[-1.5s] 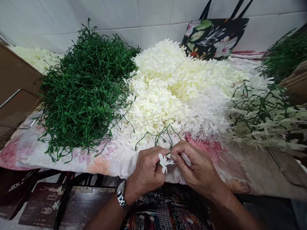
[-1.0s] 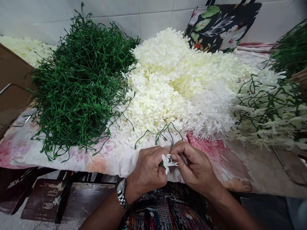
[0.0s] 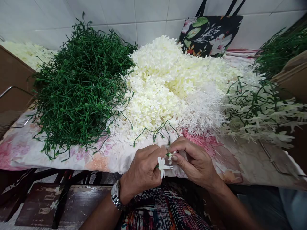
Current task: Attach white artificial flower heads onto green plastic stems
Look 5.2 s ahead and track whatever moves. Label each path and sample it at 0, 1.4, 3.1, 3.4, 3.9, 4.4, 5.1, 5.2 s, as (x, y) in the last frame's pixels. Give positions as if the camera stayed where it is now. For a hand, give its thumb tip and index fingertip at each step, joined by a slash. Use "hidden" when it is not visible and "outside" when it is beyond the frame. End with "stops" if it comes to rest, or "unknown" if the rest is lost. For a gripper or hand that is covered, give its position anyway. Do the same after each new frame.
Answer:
green stem sprig with white flowers: (164, 163) (167, 164) (165, 154) (168, 148) (229, 133) outside stops
left hand: (161, 159)/(169, 162) (165, 162)/(164, 173) (167, 155)/(168, 163) (174, 150)/(171, 164) (161, 150)/(163, 151) (154, 139)/(160, 141) (156, 138)/(161, 122) (164, 147)/(175, 129)
right hand: (173, 155)/(170, 155) (171, 160)/(174, 158) (170, 151)/(170, 149) (174, 146)/(174, 147) unknown

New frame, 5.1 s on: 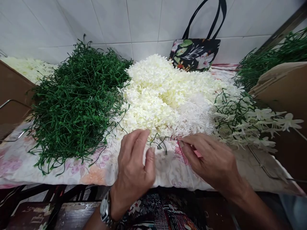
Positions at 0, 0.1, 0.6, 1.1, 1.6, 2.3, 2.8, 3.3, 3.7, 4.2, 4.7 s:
green plastic stem: (157, 141) (157, 141) (153, 145) (155, 147) (153, 147) (152, 146) (149, 150) (146, 156) (144, 157) (143, 158) (146, 156)
white flower head: hidden hidden hidden hidden hidden hidden (166, 153) (163, 156) stops
white plastic stamen: hidden hidden hidden (190, 138) (188, 137) (186, 144) (185, 151) (167, 156) (165, 157) stops
left hand: (152, 149)/(156, 133) (159, 157)/(168, 140) (150, 148)/(157, 144) (155, 147)/(161, 149) (161, 139)/(167, 139) (162, 144)/(163, 146) (167, 150)/(162, 150) (166, 154)/(162, 156) (162, 154)/(159, 153) (163, 155)/(161, 154) (165, 155)/(162, 155)
right hand: (182, 145)/(180, 148) (178, 153)/(175, 158) (188, 131)/(183, 134) (196, 138)/(195, 142) (189, 139)/(187, 139) (184, 146)/(177, 144) (183, 151)/(182, 152) (165, 156)/(166, 158) (166, 157)/(163, 157) (166, 157)/(162, 157) (166, 159)/(159, 150)

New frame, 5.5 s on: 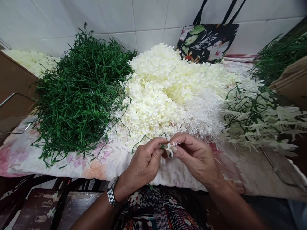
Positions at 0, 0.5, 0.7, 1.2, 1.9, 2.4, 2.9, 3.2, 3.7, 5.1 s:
green plastic stem: (162, 148) (166, 144) (166, 143) (167, 148) (166, 150) (164, 151) (164, 147) (166, 149) (164, 150) (162, 147)
white flower head: (169, 149) (171, 144) (170, 143) (168, 149) (169, 150) (166, 149) (169, 148) (169, 148) (166, 149) (165, 144)
white plastic stamen: (176, 145) (178, 140) (177, 141) (175, 147) (176, 148) (173, 149) (175, 147) (174, 147) (171, 146) (171, 140)
left hand: (162, 149)/(171, 149) (162, 142)/(169, 147) (162, 142)/(167, 148) (161, 146)/(167, 154) (163, 147)/(167, 157) (161, 147)/(165, 157) (161, 144)/(167, 152) (162, 146)/(166, 154) (160, 147)/(166, 155) (162, 143)/(167, 152)
right hand: (170, 147)/(170, 148) (174, 141)/(173, 143) (172, 142)/(172, 144) (170, 148)/(171, 151) (170, 150)/(170, 152) (167, 149)/(169, 153) (170, 149)/(168, 144) (169, 145)/(168, 148) (167, 148)/(168, 150) (167, 144)/(169, 145)

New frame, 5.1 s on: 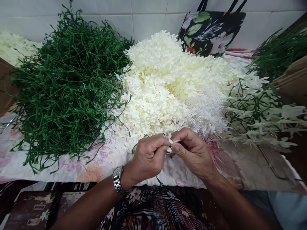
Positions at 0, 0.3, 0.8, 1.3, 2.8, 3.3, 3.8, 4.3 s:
green plastic stem: (166, 149) (167, 149) (171, 154) (172, 158) (168, 158) (167, 160) (167, 160) (165, 162)
white flower head: (170, 146) (173, 148) (176, 154) (176, 157) (173, 159) (172, 158) (171, 161) (168, 160)
white plastic stamen: (176, 142) (182, 146) (185, 153) (185, 158) hidden hidden hidden hidden
left hand: (166, 145)/(172, 154) (165, 146)/(171, 151) (168, 152)/(175, 157) (168, 154)/(174, 163) (165, 156)/(171, 162) (166, 158)/(171, 164) (166, 158)/(171, 164) (169, 157)/(168, 162)
right hand: (172, 146)/(174, 147) (182, 148)/(181, 137) (179, 152)/(179, 157) (180, 157)/(179, 160) (180, 156)/(177, 160) (175, 159)/(171, 155) (173, 158)/(171, 160) (167, 158)/(169, 159)

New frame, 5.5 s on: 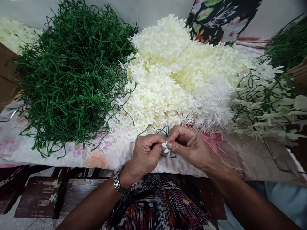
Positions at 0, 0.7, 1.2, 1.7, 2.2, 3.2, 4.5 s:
green plastic stem: (163, 150) (165, 152) (163, 156) (164, 156) (164, 156) (163, 134) (159, 135)
white flower head: (166, 147) (164, 143) (156, 148) (167, 149) (167, 148) (151, 136) (148, 136)
left hand: (166, 144)/(167, 153) (167, 145)/(159, 145) (168, 158)/(166, 156) (173, 158)/(170, 156) (175, 164)/(172, 169) (171, 136)/(170, 137) (171, 138)/(165, 135)
right hand: (165, 144)/(173, 146) (174, 152)/(168, 151) (177, 159)/(166, 158) (179, 162)/(167, 163) (178, 166)/(170, 172) (187, 104)/(180, 112) (195, 134)/(189, 137)

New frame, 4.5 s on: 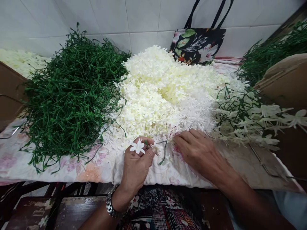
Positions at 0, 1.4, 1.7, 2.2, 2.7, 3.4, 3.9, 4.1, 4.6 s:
green plastic stem: (148, 146) (151, 152) (150, 152) (153, 156) (153, 156) (163, 167) (161, 167) (160, 166) (160, 169)
white flower head: (138, 147) (140, 153) (140, 154) (143, 156) (144, 160) (160, 179) stops
white flower head: (154, 149) (165, 155) (166, 157) (165, 160) (164, 165) (167, 164) (163, 163) stops
white plastic stamen: hidden (169, 155) (171, 156) (170, 163) (169, 163) (176, 161) (170, 159) (169, 159) hidden
left hand: (158, 148)/(154, 145) (165, 154)/(161, 159) (163, 153)/(164, 155) (167, 157)/(162, 162) (160, 157)/(164, 164) (156, 171)/(160, 182) (158, 167)/(158, 179) (157, 167)/(157, 178) (156, 169)/(157, 180)
right hand: (183, 143)/(178, 146) (169, 153)/(168, 155) (169, 155)/(169, 159) (169, 161)/(167, 166) (169, 162)/(168, 166) (168, 159)/(169, 164) (164, 159)/(166, 164) (163, 159)/(165, 164) (162, 160)/(166, 167)

